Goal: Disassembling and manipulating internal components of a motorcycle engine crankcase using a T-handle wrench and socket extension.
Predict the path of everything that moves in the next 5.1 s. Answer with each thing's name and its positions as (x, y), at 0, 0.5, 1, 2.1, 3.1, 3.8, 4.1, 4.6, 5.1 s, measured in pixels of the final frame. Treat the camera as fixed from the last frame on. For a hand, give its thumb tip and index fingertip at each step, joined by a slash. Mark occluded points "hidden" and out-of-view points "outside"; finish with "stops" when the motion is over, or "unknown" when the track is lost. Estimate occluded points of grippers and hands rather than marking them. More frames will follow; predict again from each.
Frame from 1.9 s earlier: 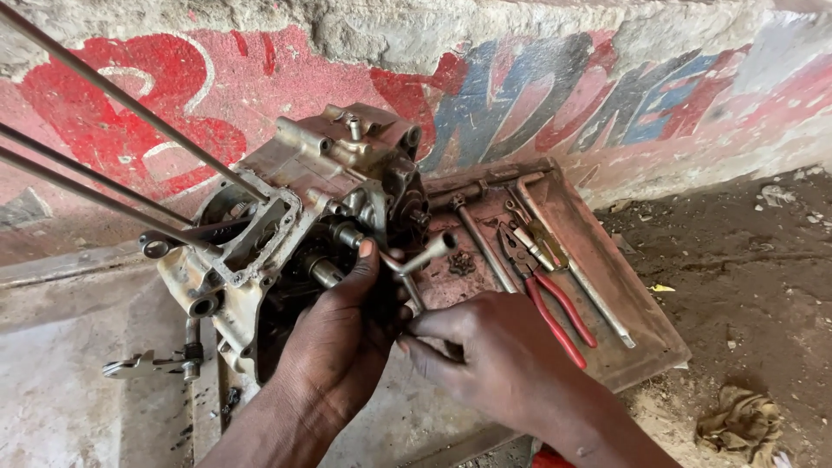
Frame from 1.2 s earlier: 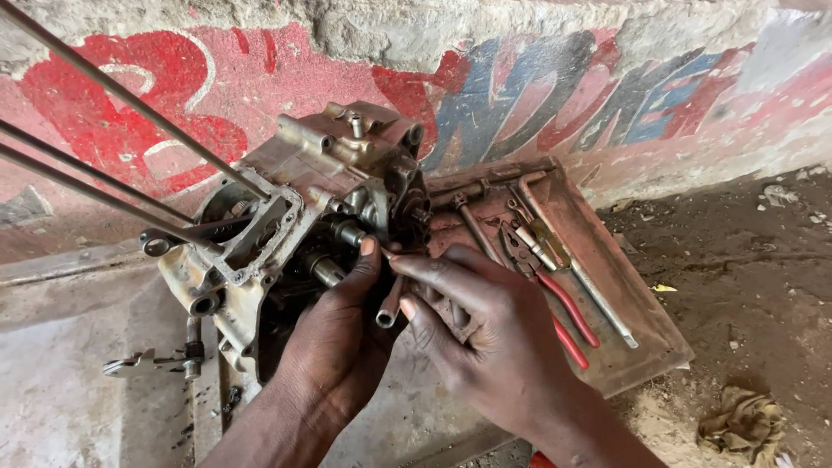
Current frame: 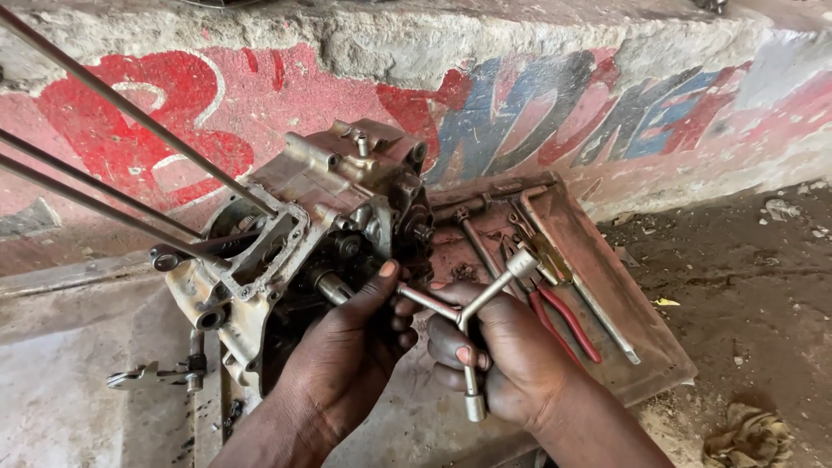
Y-shaped three-way socket wrench: (463, 317) (430, 292) (420, 276) (442, 281) (408, 285) (405, 289) (406, 292) (400, 296) (409, 290)
left hand: (393, 270)/(396, 281) (380, 265)/(393, 278) (377, 259)/(398, 286) (393, 270)/(398, 256) (379, 260)/(399, 289) (381, 258)/(388, 314) (383, 257)/(389, 318) (382, 256)/(377, 325) (352, 275)/(321, 312)
right hand: (440, 288)/(409, 314) (447, 294)/(414, 273) (430, 274)/(409, 266) (474, 247)/(433, 269) (407, 279)/(417, 340) (398, 285)/(386, 313) (396, 284)/(384, 326) (393, 286)/(388, 330) (407, 264)/(377, 305)

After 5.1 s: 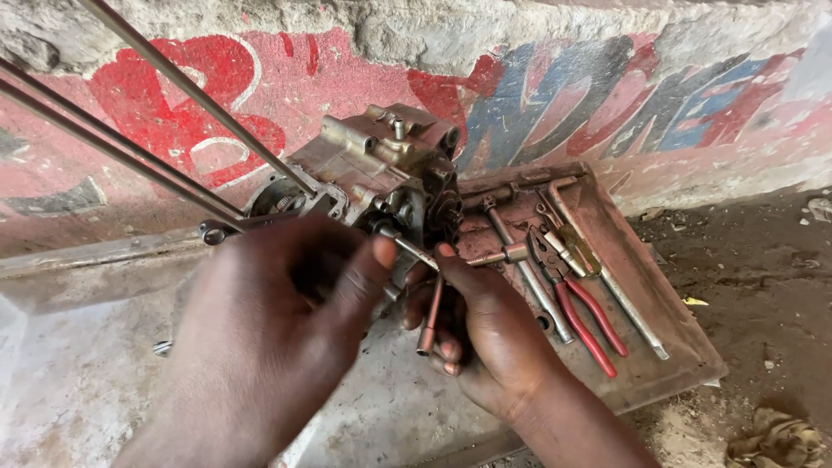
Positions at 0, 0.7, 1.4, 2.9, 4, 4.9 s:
Y-shaped three-way socket wrench: (441, 270) (439, 268) (439, 266) (458, 259) stops
left hand: (391, 250)/(360, 285) (349, 234)/(356, 175) (331, 252)/(361, 171) (332, 249)/(360, 173) stops
right hand: (439, 244)/(409, 283) (421, 245)/(401, 271) (415, 245)/(408, 276) (403, 249)/(399, 250) (404, 240)/(408, 263) (396, 244)/(389, 257)

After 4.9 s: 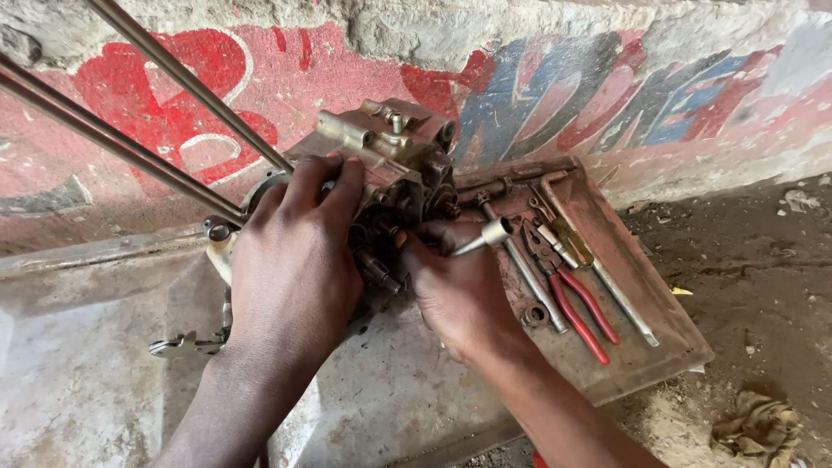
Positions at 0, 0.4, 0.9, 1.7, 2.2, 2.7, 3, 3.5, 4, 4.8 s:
Y-shaped three-way socket wrench: (460, 250) (452, 252) (454, 253) (452, 254) (449, 266) (468, 268) (479, 269) (483, 294) stops
left hand: (332, 240)/(359, 166) (332, 247)/(357, 167) (329, 248)/(358, 169) (328, 249)/(358, 173) (320, 247)/(358, 171) (324, 241)/(356, 168) (330, 244)/(358, 166) (350, 243)/(359, 166) (355, 234)/(358, 164) (361, 233)/(359, 165)
right hand: (395, 238)/(388, 251) (398, 237)/(392, 243) (401, 238)/(399, 262) (401, 241)/(398, 263) (411, 250)/(418, 271) (431, 251)/(415, 253) (433, 264)/(420, 264) (454, 283)/(471, 303) (474, 291)/(475, 263) (587, 250)/(560, 235)

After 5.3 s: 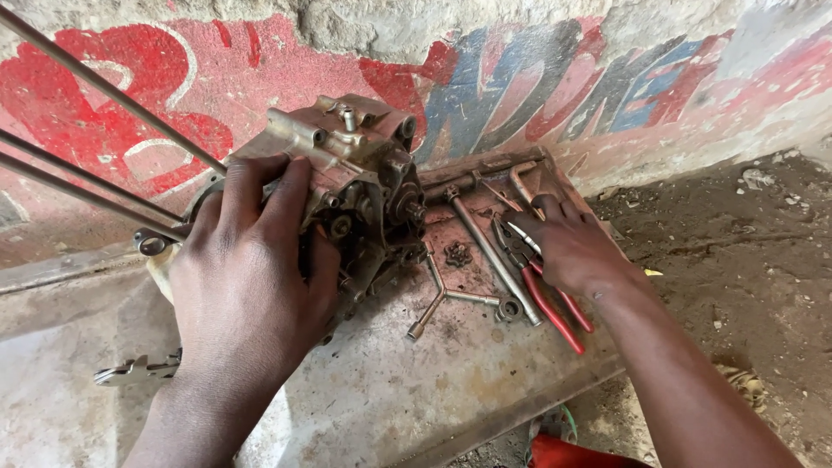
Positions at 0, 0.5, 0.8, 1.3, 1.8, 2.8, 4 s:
L-shaped steel socket handle: (524, 192) (524, 192) (524, 192) (524, 192) (524, 192) (587, 228) (545, 195)
long steel socket: (521, 234) (521, 234) (526, 232) (525, 224) (582, 221) hidden (433, 280)
left hand: (316, 241)/(308, 166) (317, 242)/(307, 167) (318, 242)/(308, 167) (316, 241)/(304, 166) (315, 243)/(303, 168) (317, 249)/(307, 170) (434, 276)/(416, 222)
right hand: (569, 273)/(503, 210) (572, 260)/(500, 212) (561, 258)/(510, 196) (527, 225)/(525, 200) (588, 186)/(578, 178) (556, 213)/(562, 216) (477, 227)/(437, 229)

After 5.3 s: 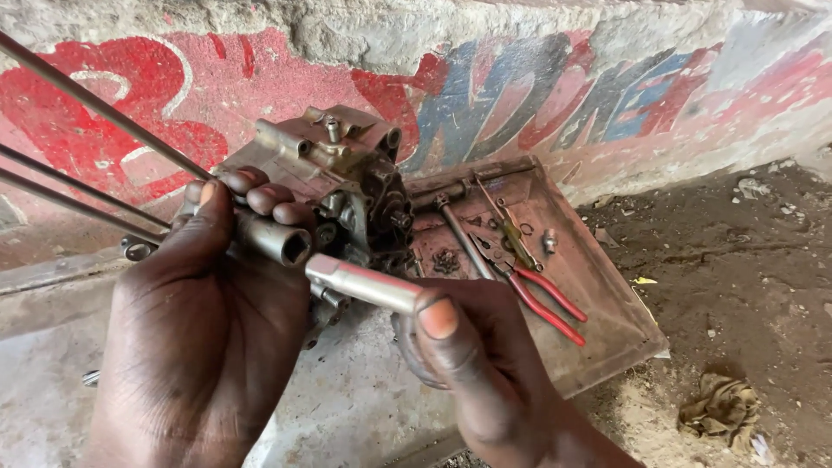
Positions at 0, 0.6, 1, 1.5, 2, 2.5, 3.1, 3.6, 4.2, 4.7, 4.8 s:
L-shaped steel socket handle: (416, 302) (397, 296) (461, 324) (479, 270) (435, 296) (452, 312) (463, 345) (449, 333) (384, 296) (350, 157) (415, 134)
long steel socket: (270, 238) (288, 249) (356, 195) (372, 234) (345, 248) (366, 242) (388, 210) (379, 208) (404, 315) (368, 250) (355, 244)
left hand: (225, 185)/(238, 183) (259, 211)/(246, 216) (229, 158)/(229, 147) (253, 200)/(229, 185) (305, 242)/(249, 236) (278, 238)/(258, 233) outside/(403, 371) outside/(459, 449) (202, 298)/(238, 310) (300, 132)/(334, 197) (330, 52)/(371, 152)
right hand: (431, 308)/(428, 369) (393, 300)/(373, 331) (461, 221)/(390, 240) (433, 254)/(398, 243) (388, 282)/(361, 260) (444, 246)/(403, 264) (490, 219)/(464, 255) (488, 220)/(450, 261) (420, 331)/(437, 294) (395, 257)/(418, 258) (393, 254)/(411, 265)

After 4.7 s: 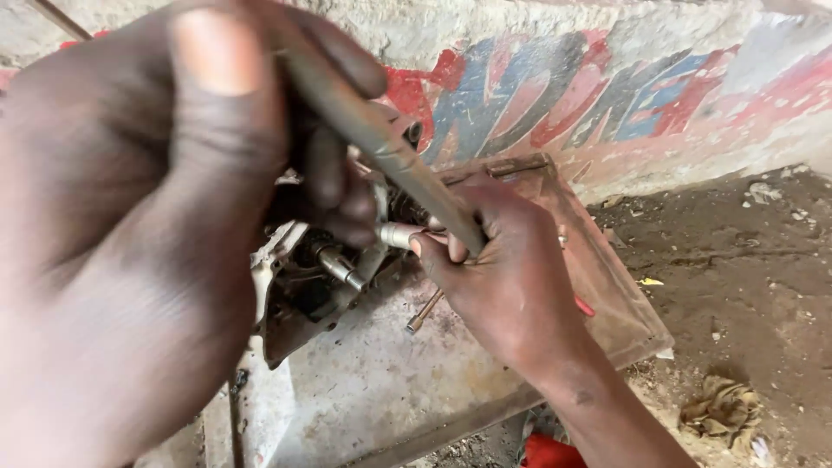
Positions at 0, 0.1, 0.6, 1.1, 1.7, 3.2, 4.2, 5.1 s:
motorcycle engine crankcase with long studs: (306, 241) (306, 241) (306, 241) (306, 241) (298, 228) (281, 227) (264, 252) (279, 242)
L-shaped steel socket handle: (383, 146) (447, 125) (493, 141) (513, 147) (507, 126) (483, 135) (497, 184) (505, 181)
long steel socket: (398, 235) (387, 228) (395, 268) (368, 241) (370, 248) (364, 243) (377, 255) (370, 248)
left hand: (349, 121)/(373, 183) (386, 47)/(412, 141) outside/(497, 101) outside (202, 151)/(146, 128) (186, 150)/(159, 123) (188, 153)/(214, 141) (211, 146)/(204, 146)
right hand: (419, 244)/(441, 245) (417, 241)/(434, 252) (415, 209)/(414, 225) (539, 108)/(482, 190) (528, 132)/(464, 206) outside outside outside/(563, 9)

